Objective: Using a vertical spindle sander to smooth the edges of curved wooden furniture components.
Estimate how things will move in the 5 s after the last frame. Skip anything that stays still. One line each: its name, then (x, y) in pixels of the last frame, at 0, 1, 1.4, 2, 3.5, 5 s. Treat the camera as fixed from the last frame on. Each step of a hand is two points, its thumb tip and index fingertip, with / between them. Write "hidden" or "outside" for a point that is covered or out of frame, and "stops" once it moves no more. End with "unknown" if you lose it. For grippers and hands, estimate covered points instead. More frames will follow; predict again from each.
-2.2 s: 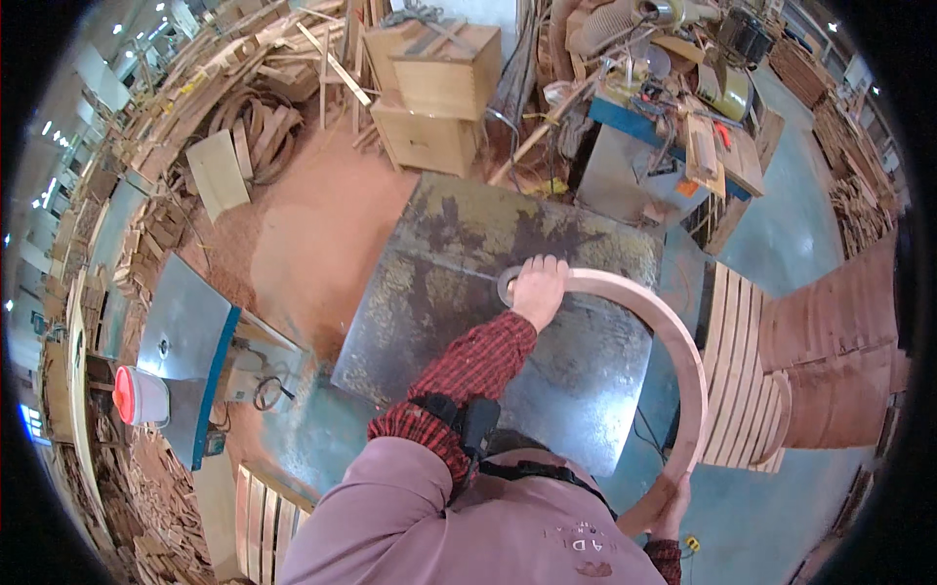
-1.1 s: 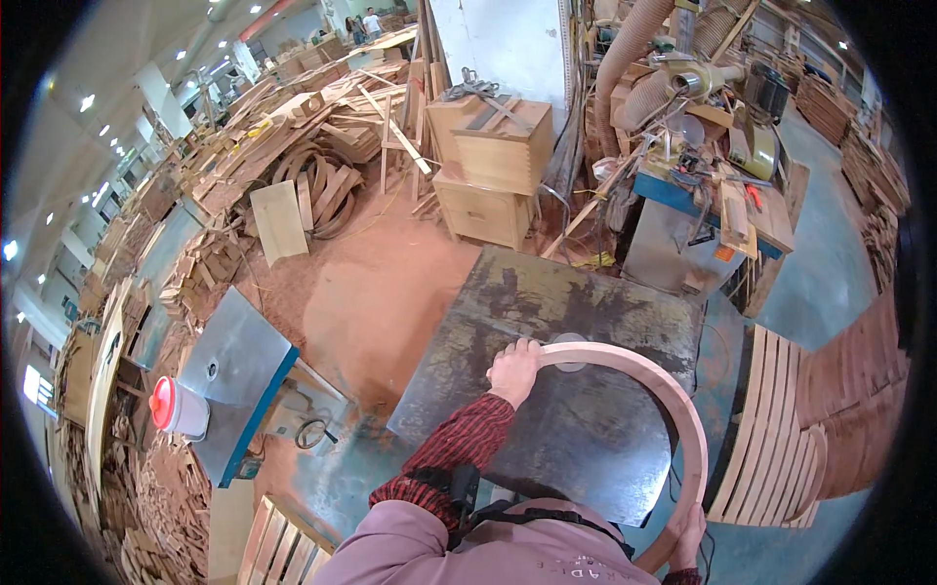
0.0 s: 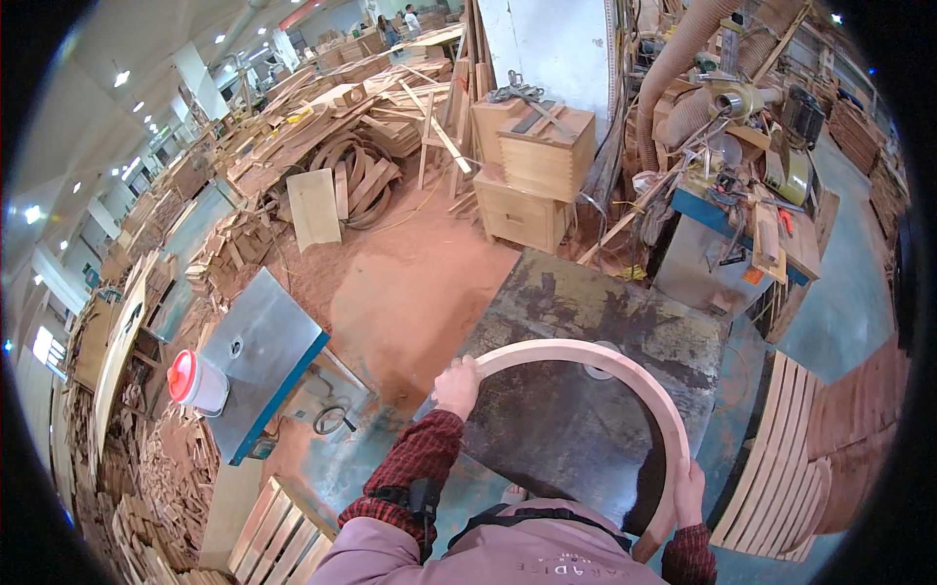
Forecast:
curved half-ring wooden piece: (613, 363) (617, 366) (608, 359) (573, 346) (457, 280) (493, 343)
left hand: (481, 376)/(467, 369) (493, 357)/(474, 357) (479, 368)/(461, 371) (445, 378)/(428, 384) (365, 367)/(355, 379) (398, 339)/(420, 327)
right hand: (685, 461)/(679, 465) (665, 513)/(676, 496) (677, 495)/(686, 479) (673, 460)/(679, 444) (572, 309)/(581, 309) (549, 347)/(535, 365)

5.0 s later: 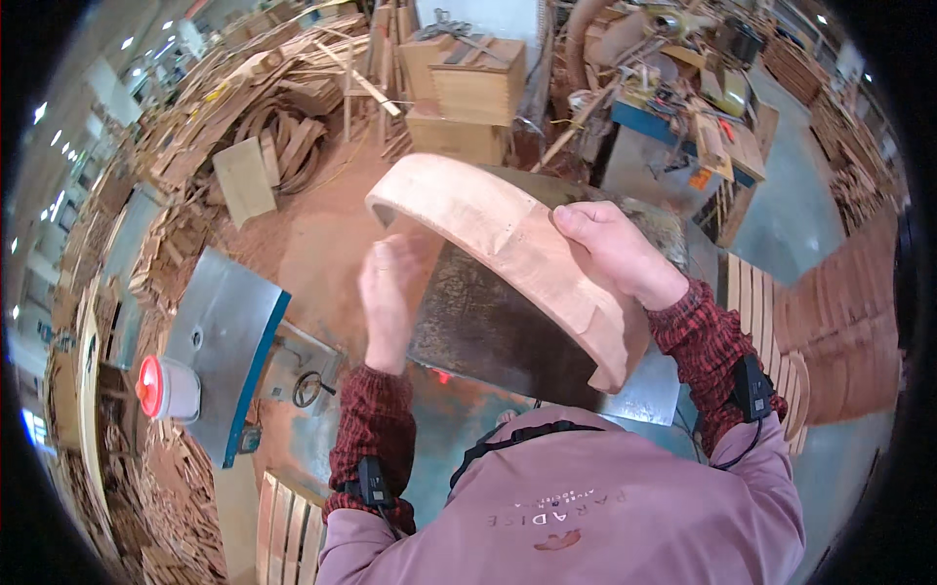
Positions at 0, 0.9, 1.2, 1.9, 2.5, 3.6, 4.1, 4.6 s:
curved half-ring wooden piece: (490, 222) (749, 345) (778, 411) (750, 514) (741, 456) (644, 493) (593, 500) (572, 504)
left hand: (382, 248)/(399, 236) (749, 348)/(748, 342) (781, 408)/(779, 412) (757, 520)/(752, 519) (701, 515)/(704, 508) (708, 476)/(700, 483) (701, 454)/(692, 465) (697, 456)/(687, 467)
right hand: (549, 213)/(536, 238) (732, 437)/(708, 430) (753, 469)/(738, 465) (731, 528)/(726, 534) (707, 524)/(692, 512) (616, 496)/(614, 490) (568, 506)/(565, 498) (555, 511)/(550, 504)

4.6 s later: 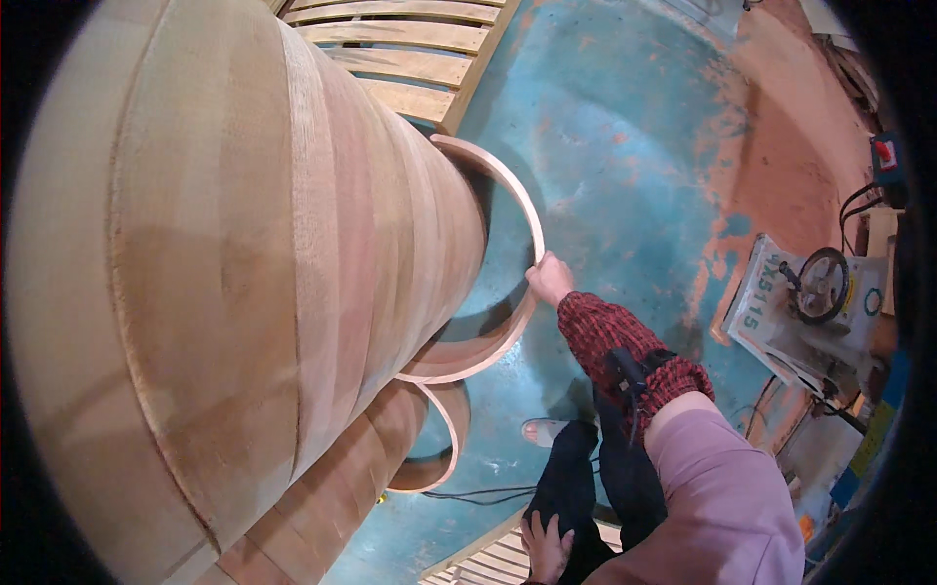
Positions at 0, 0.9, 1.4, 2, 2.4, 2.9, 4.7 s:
left hand: (571, 530)/(555, 513) (572, 529)/(555, 512) (569, 548)/(559, 539) outside outside/(602, 583) (577, 572)/(591, 559) outside
right hand: (530, 272)/(541, 264) (529, 306)/(550, 295) (608, 437)/(614, 422) (484, 528)/(480, 510) outside outside (438, 576)/(435, 578)

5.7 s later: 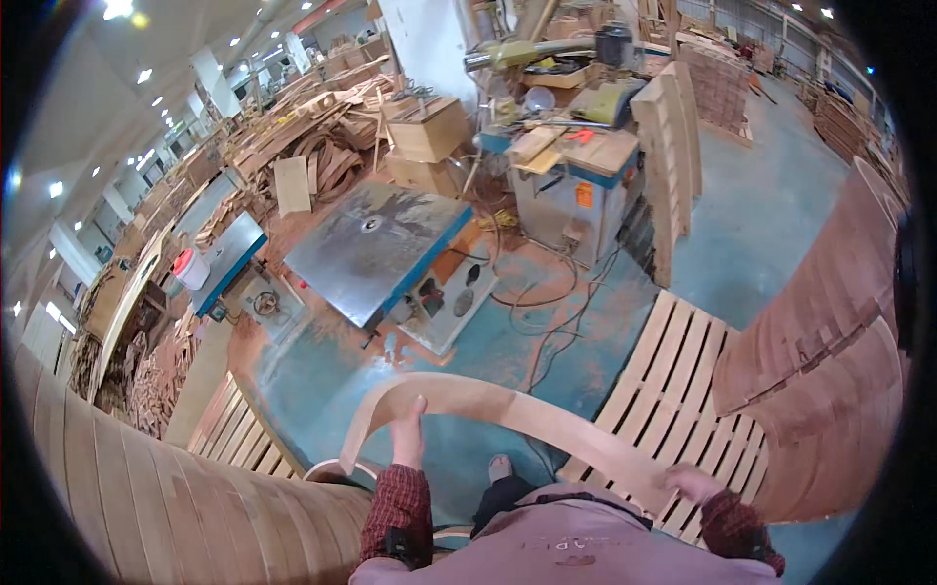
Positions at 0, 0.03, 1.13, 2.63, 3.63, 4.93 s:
curved half-ring wooden piece: (490, 404) (484, 400) (395, 295) (358, 308) (362, 328) (402, 326)
left hand: (421, 403)/(414, 392) (411, 396)/(404, 385) (321, 288)/(317, 290) (324, 236)/(329, 238) (344, 242)/(350, 242) (362, 228)/(366, 227)
right hand: (660, 485)/(655, 487) (657, 473)/(650, 475) (446, 264)/(453, 260) (389, 285)/(409, 283) (400, 319)/(424, 319) (425, 309)/(450, 314)

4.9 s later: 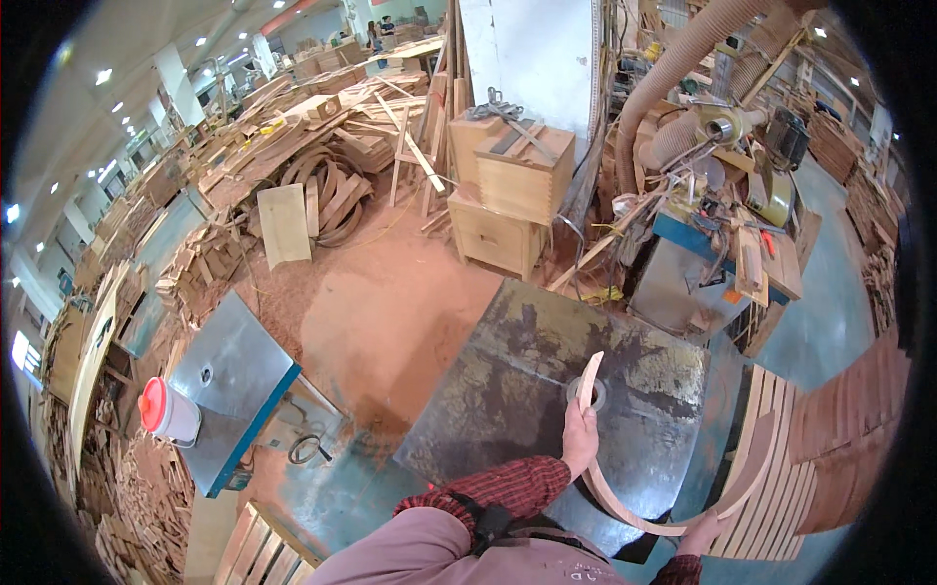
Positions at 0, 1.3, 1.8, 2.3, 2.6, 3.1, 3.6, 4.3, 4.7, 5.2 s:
curved half-ring wooden piece: (666, 529) (661, 461) (640, 422) (625, 405) (611, 400) (589, 399) (563, 411) (530, 438) (535, 445) (537, 448)
left hand: (590, 409)/(579, 397) (581, 339)/(576, 337) (554, 311)/(545, 310) (525, 307)/(519, 308) (506, 311)/(499, 311) (474, 322)/(461, 320) (443, 348)/(427, 348) (532, 438)/(521, 418) (542, 448)/(524, 446) (537, 453)/(521, 450)
right hand: (714, 512)/(732, 506) (717, 443)/(732, 439) (704, 404)/(720, 401) (689, 378)/(702, 373) (680, 366)/(694, 361) (660, 356)/(672, 352) (639, 355)/(646, 351) (614, 373)/(626, 359) (609, 377)/(621, 363) (610, 302)/(613, 286)

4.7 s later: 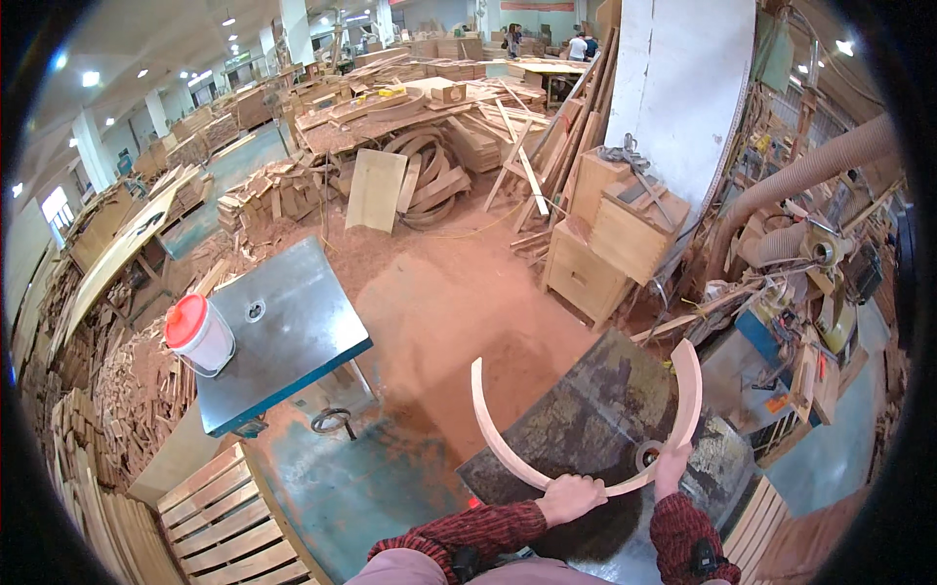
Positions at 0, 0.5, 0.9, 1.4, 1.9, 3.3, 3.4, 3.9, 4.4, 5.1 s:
curved half-ring wooden piece: (589, 493) (592, 497) (579, 503) (542, 518) (512, 524) (834, 402) (783, 402) (607, 542) (620, 549) outside
left hand: (604, 498)/(587, 492) (599, 502)/(584, 495) (577, 512)/(565, 502) (534, 522)/(527, 515) (536, 540)/(532, 529) (716, 557)/(723, 520) (707, 551)/(713, 518) (560, 436)/(554, 428) (563, 429)/(561, 423) (624, 500)/(616, 483)
right hand: (669, 447)/(682, 437) (691, 379)/(696, 365) (686, 392)/(691, 376) (681, 426)/(688, 412) (663, 461)/(679, 448) (764, 544)/(779, 489) (744, 542)/(760, 492) (592, 541)/(601, 538) (719, 522)/(739, 517) outside

